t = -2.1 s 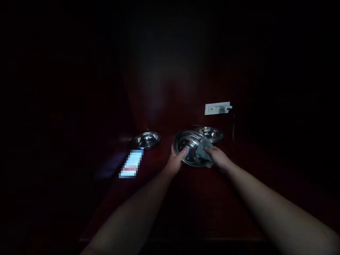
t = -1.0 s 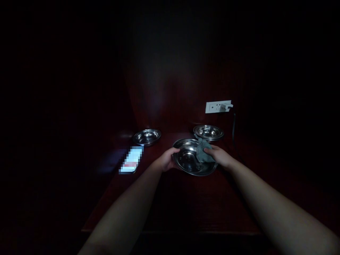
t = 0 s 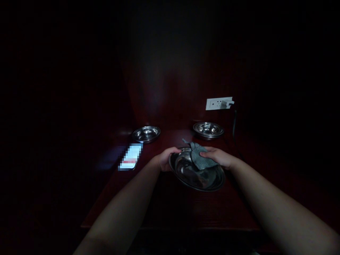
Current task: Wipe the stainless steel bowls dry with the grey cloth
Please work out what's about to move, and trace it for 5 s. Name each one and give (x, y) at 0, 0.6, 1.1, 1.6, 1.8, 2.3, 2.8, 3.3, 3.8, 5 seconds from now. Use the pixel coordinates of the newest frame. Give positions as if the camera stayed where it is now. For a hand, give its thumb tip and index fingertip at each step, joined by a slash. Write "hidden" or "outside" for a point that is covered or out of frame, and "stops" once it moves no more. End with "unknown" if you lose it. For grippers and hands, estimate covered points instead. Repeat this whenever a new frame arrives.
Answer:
stainless steel bowl: (197, 169) (195, 147) (194, 146) (191, 147) (191, 148) (191, 148) (190, 147) stops
grey cloth: (202, 157) (204, 145) stops
left hand: (180, 151)/(185, 158) (172, 137)/(189, 145) (172, 136)/(187, 141) (171, 136)/(186, 141) (171, 136)/(186, 141) (171, 137)/(186, 141) (170, 137)/(186, 141) (170, 137)/(186, 141) (170, 136)/(186, 141) (179, 146)/(181, 142)
right hand: (199, 155)/(194, 152) (204, 143)/(200, 141) (204, 144)/(201, 143) (202, 145)/(200, 146) (202, 145)/(199, 146) (203, 145)/(200, 146) (204, 142)/(200, 145) (202, 144)/(200, 146) (202, 145)/(200, 146) (204, 142)/(202, 145)

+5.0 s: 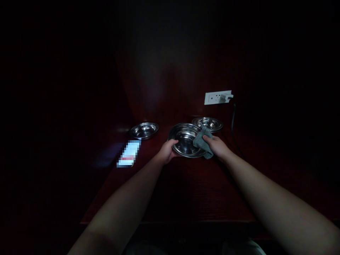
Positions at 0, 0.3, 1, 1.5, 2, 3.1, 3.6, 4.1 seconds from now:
stainless steel bowl: (188, 140) (189, 141) (189, 142) (189, 142) (189, 144) (190, 144) (192, 147) (190, 140)
left hand: (178, 141)/(180, 137) (178, 141)/(180, 137) (178, 141)/(182, 140) (177, 141)/(182, 140) (176, 140)/(183, 141) (175, 138)/(182, 139) (175, 137)/(183, 140) (173, 133)/(183, 135)

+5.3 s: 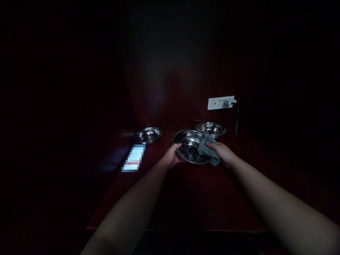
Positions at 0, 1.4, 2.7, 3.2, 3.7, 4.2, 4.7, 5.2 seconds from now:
left hand: (181, 144)/(187, 144) (178, 145)/(186, 147) (182, 148)/(186, 143) (180, 148)/(186, 148) (179, 141)/(189, 144) (179, 139)/(186, 139) (166, 138)/(155, 132) (148, 156)/(129, 150)

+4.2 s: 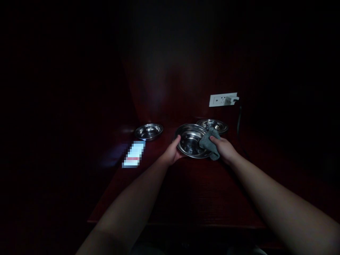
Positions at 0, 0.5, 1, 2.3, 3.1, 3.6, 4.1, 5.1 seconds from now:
stainless steel bowl: (194, 141) (193, 141) (192, 141) (190, 143) (192, 139) (195, 143) (207, 144) (187, 131)
grey cloth: (210, 142) (209, 144) (208, 144) (207, 145) (209, 145) (215, 141) (221, 135) (207, 134)
left hand: (180, 135)/(187, 136) (166, 134)/(156, 129) (148, 152)/(129, 146) (146, 154)/(129, 144) (199, 158)/(192, 156) (197, 159)/(187, 156) (188, 153)/(186, 159) (183, 138)/(193, 140)
right hand: (210, 138)/(207, 140) (209, 139)/(206, 141) (208, 139)/(205, 140) (206, 140)/(203, 141) (208, 138)/(206, 141) (215, 132)/(211, 135) (213, 134)/(209, 136) (206, 137)/(201, 132)

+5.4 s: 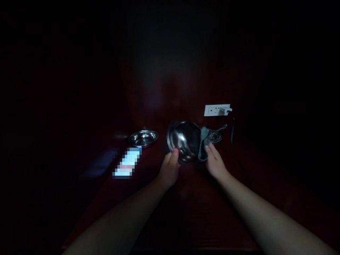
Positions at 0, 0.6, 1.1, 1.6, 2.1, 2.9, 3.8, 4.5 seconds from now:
stainless steel bowl: (185, 142) (189, 157) (193, 164) (195, 165) (194, 165) (180, 158) (184, 158) (186, 160)
grey cloth: (206, 142) (200, 145) (201, 149) (199, 146) (195, 150) (176, 154) (194, 150) (195, 150)
left hand: (176, 148)/(184, 154) (168, 146)/(174, 154) (174, 147)/(179, 156) (176, 148)/(182, 157) (177, 148)/(185, 154) (162, 146)/(174, 143) (163, 144)/(172, 146) (165, 144)/(175, 148)
right hand: (205, 145)/(199, 139) (204, 145)/(199, 141) (202, 148)/(197, 143) (202, 147)/(196, 141) (196, 152)/(192, 140) (183, 168)/(179, 147) (196, 150)/(195, 139) (194, 152)/(196, 138)

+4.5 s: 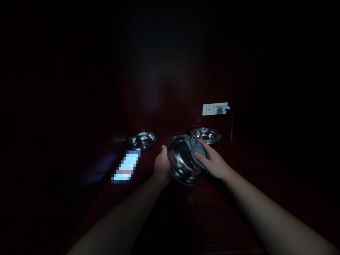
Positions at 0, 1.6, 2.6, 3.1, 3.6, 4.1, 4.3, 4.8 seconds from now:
stainless steel bowl: (186, 161) hidden (189, 163) (192, 171) (186, 161) (177, 151) (180, 154) (190, 165)
grey cloth: (195, 150) (178, 162) (198, 151) (188, 156) (180, 160) (183, 149) (191, 149) (198, 153)
right hand: (195, 153)/(195, 138) (189, 177)/(175, 166) (200, 148)/(194, 138) (192, 155)/(183, 144) (184, 167)/(173, 152) (190, 159)/(184, 143) (197, 152)/(192, 139) (200, 149)/(193, 142)

